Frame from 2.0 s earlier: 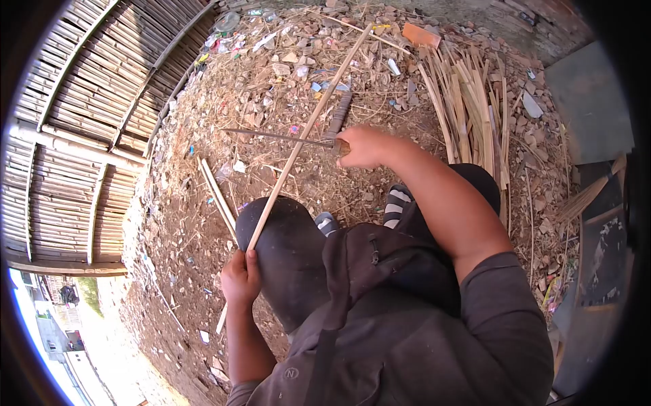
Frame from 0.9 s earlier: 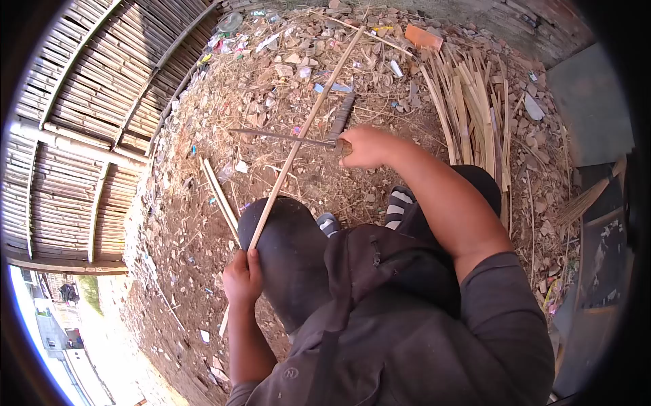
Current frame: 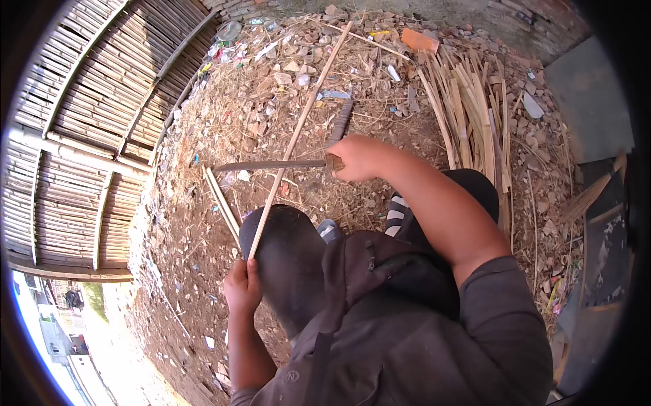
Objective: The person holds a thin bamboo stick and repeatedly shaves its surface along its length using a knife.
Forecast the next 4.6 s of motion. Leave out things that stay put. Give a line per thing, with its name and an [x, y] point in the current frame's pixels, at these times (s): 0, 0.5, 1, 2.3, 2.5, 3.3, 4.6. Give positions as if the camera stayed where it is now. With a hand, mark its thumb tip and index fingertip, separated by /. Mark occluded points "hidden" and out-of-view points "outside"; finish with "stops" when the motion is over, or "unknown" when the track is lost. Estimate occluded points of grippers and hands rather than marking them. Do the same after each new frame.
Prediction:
long-bladed knife: [282, 163] [290, 164] [297, 143] [285, 168] [286, 164] [285, 159] [288, 169]
right hand: [341, 176]/[338, 165] [345, 181]/[346, 165] [347, 169]/[349, 156] [341, 181]/[341, 169] [342, 177]/[341, 160] [340, 178]/[338, 160] [345, 178]/[343, 164]

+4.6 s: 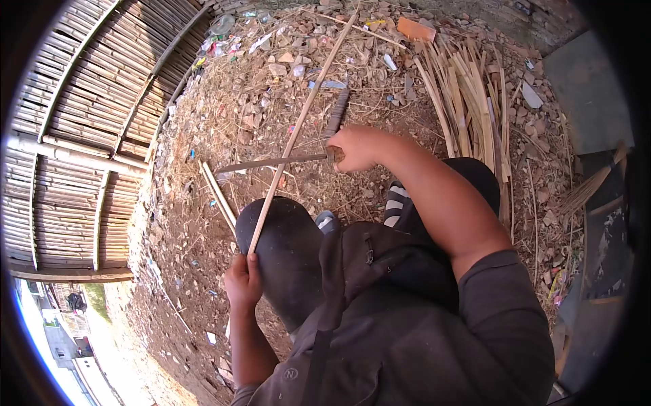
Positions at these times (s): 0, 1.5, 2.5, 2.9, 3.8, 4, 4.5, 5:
long-bladed knife: [283, 160] [289, 134] [296, 121] [308, 116] [309, 114] [283, 140] [286, 137] [292, 124]
right hand: [341, 168]/[340, 154] [338, 156]/[340, 143] [341, 150]/[343, 134] [342, 149]/[346, 135] [341, 148]/[346, 135] [338, 164]/[341, 148] [338, 162]/[340, 147] [339, 156]/[343, 142]

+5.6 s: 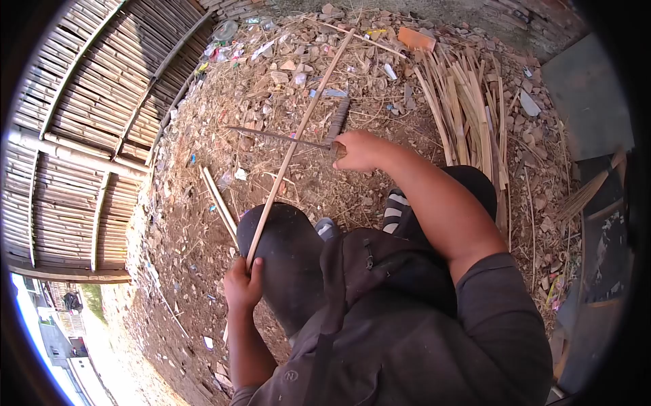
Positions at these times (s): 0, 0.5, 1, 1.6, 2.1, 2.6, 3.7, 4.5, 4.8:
long-bladed knife: [289, 139] [294, 133] [296, 137] [292, 134] [293, 138] [278, 171] [286, 141] [277, 160] [284, 150]
right hand: [337, 166]/[341, 154] [340, 161]/[345, 148] [341, 165]/[344, 152] [338, 164]/[343, 149] [338, 165]/[339, 148] [331, 179]/[329, 164] [337, 167]/[336, 152] [332, 176]/[330, 160] [337, 167]/[336, 156]

